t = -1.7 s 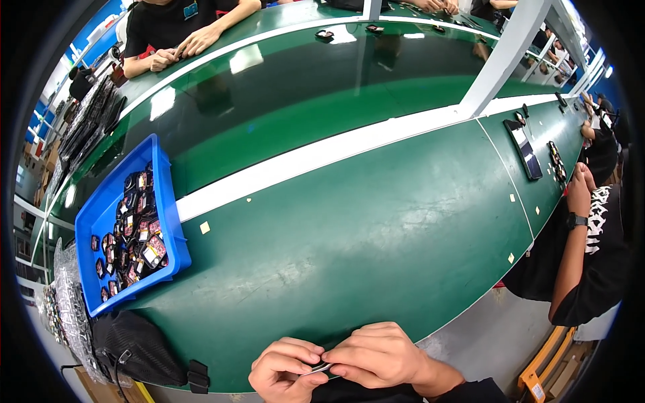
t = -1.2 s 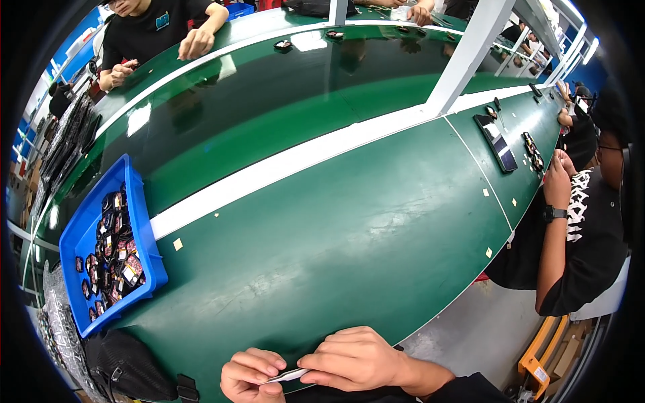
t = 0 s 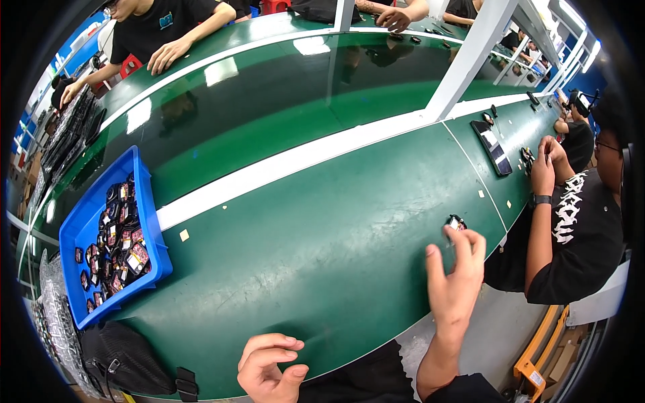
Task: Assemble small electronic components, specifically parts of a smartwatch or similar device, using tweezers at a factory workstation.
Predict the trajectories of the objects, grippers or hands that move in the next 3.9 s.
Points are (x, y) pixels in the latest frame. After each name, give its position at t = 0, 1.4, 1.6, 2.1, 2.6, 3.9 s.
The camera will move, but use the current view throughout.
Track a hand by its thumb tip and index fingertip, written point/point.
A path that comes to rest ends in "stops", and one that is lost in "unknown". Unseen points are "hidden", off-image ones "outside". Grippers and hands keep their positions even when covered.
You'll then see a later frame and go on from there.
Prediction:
metal tweezers: hidden (342, 375) (333, 352) (308, 343) (307, 346) (310, 351)
open black smartwatch module: (456, 224) (309, 355) (298, 353) (287, 353) (292, 356) (291, 360)
left hand: (306, 366)/(287, 350) (327, 381)/(293, 334) (314, 379)/(284, 332) (292, 385)/(271, 332) (301, 385)/(276, 333) (295, 389)/(279, 333)
right hand: (430, 253)/(446, 233) (318, 373)/(332, 353) (317, 374)/(327, 345) (317, 345)/(314, 332) (320, 348)/(321, 340) (321, 352)/(323, 344)

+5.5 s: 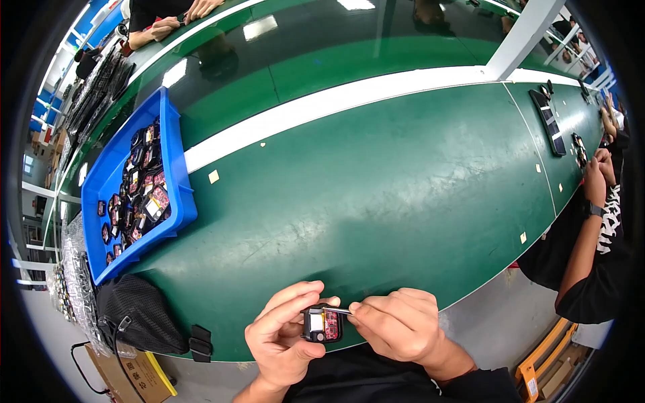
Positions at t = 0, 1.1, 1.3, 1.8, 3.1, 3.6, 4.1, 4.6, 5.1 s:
metal tweezers: (339, 310) (361, 304) (359, 302) (363, 296) (442, 274) (491, 220) (392, 362) (390, 333) (351, 286)
open black smartwatch module: (322, 324) (135, 222) (139, 223) hidden hidden hidden hidden hidden hidden
open black smartwatch module: hidden hidden hidden hidden (528, 199) (494, 201) (352, 344) (330, 323) (329, 299)
left hand: (321, 358)/(309, 289) (145, 224)/(134, 218) (138, 232)/(110, 212) (343, 315)/(330, 285) (354, 321)/(347, 292) (359, 319)/(354, 288) (312, 311)/(346, 293) (298, 318)/(332, 276) (313, 310)/(310, 264)
right hand: (354, 314)/(358, 308) (362, 307)/(367, 299) (361, 304)/(366, 297) (363, 302)/(372, 290) (428, 269)/(441, 254) (483, 213)/(496, 212) (362, 341)/(369, 327) (351, 336)/(368, 278) (364, 293)/(362, 278)

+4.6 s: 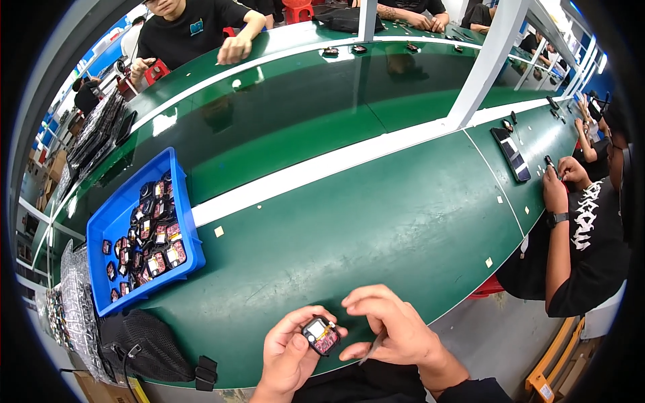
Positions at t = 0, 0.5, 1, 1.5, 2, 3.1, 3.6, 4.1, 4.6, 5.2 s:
metal tweezers: (372, 349) (338, 316) (336, 315) (337, 315) (339, 318) (349, 313) stops
open black smartwatch module: (321, 335) (319, 318) (323, 321) (324, 321) (325, 322) (299, 319) (152, 268) hidden hidden hidden
left hand: (296, 339)/(322, 309) (307, 334)/(303, 300) (313, 337)/(310, 303) (314, 338)/(310, 304) (317, 339)/(313, 305) (291, 341)/(280, 302) (167, 283)/(155, 277) (201, 274)/(182, 256) (159, 242)/(135, 242) (168, 231)/(165, 248)
right hand: (341, 355)/(349, 306) (349, 322)/(346, 309) (354, 322)/(351, 312) (357, 320)/(352, 312) (357, 321)/(353, 314) (355, 317)/(354, 306) stops

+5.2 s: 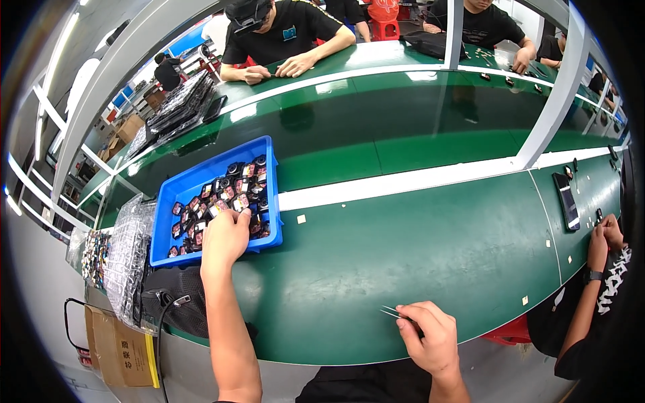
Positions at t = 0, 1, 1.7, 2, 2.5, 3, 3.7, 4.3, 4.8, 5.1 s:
metal tweezers: (397, 313) (401, 314) (377, 327) (375, 326) (378, 329) (400, 324) (468, 290) (395, 343) (384, 317) (381, 314)
open black smartwatch module: hidden hidden hidden hidden hidden (538, 262) (470, 278) (375, 319) (367, 305) (369, 306)
left hand: (248, 208)/(240, 223) (370, 328)/(367, 310) (374, 327)/(372, 320) (374, 327)/(372, 318) (374, 329)/(370, 324) (365, 330)/(358, 311) (374, 331)/(369, 313) (372, 341)/(364, 306) (361, 322)/(353, 295) (365, 327)/(355, 297)
right hand: (399, 319)/(401, 310) (404, 321)/(404, 304) (384, 331)/(380, 319) (385, 332)/(386, 320) (380, 336)/(384, 322) (409, 323)/(410, 312) (470, 287)/(484, 275) (369, 356)/(391, 318) (385, 325)/(389, 311) (387, 324)/(393, 315)

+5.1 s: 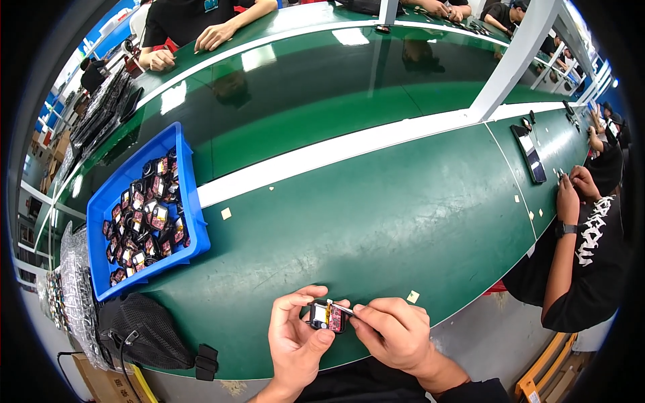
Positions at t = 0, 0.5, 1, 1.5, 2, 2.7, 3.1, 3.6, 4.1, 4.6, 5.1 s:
metal tweezers: (345, 309) (346, 311) (348, 311) (350, 313) (347, 311) (351, 312) (352, 313) (351, 316) (364, 311) (422, 273) (490, 239)
open black smartwatch module: (326, 317) (332, 318) (334, 319) (333, 321) (332, 319) (319, 320) (180, 264) hidden hidden hidden hidden
open black smartwatch module: hidden hidden hidden hidden hidden hidden hidden hidden hidden (506, 222) (487, 232)
left hand: (329, 333)/(308, 297) (338, 335)/(313, 298) (342, 336)/(314, 299) (341, 337)/(315, 300) (331, 334)/(313, 298) (324, 340)/(294, 303) (194, 272)/(175, 258) (185, 263)/(180, 251) (344, 321)/(344, 306) (351, 322)/(353, 307) (354, 324)/(357, 306)
right hand: (354, 317)/(358, 309) (358, 318)/(359, 310) (361, 318)/(362, 311) (360, 317)/(359, 311) (360, 318)/(359, 311) (359, 319)/(360, 313) (359, 318)/(361, 313) (357, 320)/(358, 313) (363, 316)/(364, 301) (422, 275)/(431, 256) (476, 234)/(489, 223)

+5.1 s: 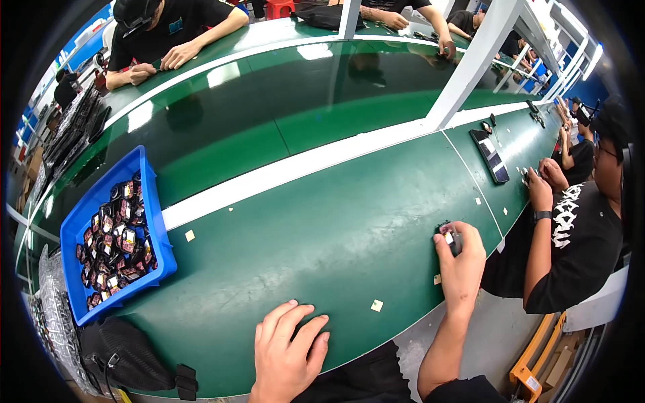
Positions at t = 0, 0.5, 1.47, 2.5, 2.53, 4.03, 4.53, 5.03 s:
metal tweezers: (453, 243) (349, 389) (311, 313) (311, 319) (311, 320) (310, 318) (324, 315) (323, 316)
open black smartwatch module: (447, 237) (315, 370) (294, 324) (294, 326) (295, 326) (297, 327) (173, 295) (149, 263)
left hand: (322, 336)/(322, 318) (296, 359)/(320, 333) (303, 338)/(283, 301) (307, 341)/(287, 303) (306, 340)/(286, 303) (312, 341)/(290, 303) (189, 304)/(153, 271) (156, 279)/(145, 269)
right hand: (438, 239)/(450, 227) (329, 367)/(322, 363) (326, 319)/(326, 307) (327, 323)/(329, 317) (327, 323)/(329, 317) (327, 323)/(327, 317) (330, 318)/(332, 312) (330, 320)/(332, 313)

